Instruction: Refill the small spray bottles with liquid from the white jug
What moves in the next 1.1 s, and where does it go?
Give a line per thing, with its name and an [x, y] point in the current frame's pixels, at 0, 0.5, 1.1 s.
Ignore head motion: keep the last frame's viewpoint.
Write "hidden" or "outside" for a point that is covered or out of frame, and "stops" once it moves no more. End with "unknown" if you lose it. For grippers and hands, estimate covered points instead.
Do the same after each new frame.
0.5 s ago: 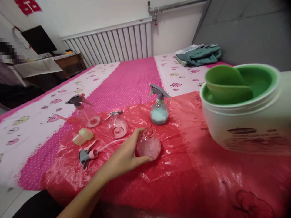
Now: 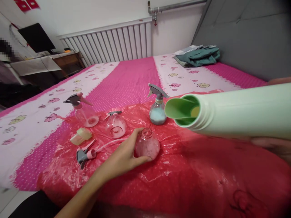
white jug with green spout: hidden [230, 122] [221, 122]

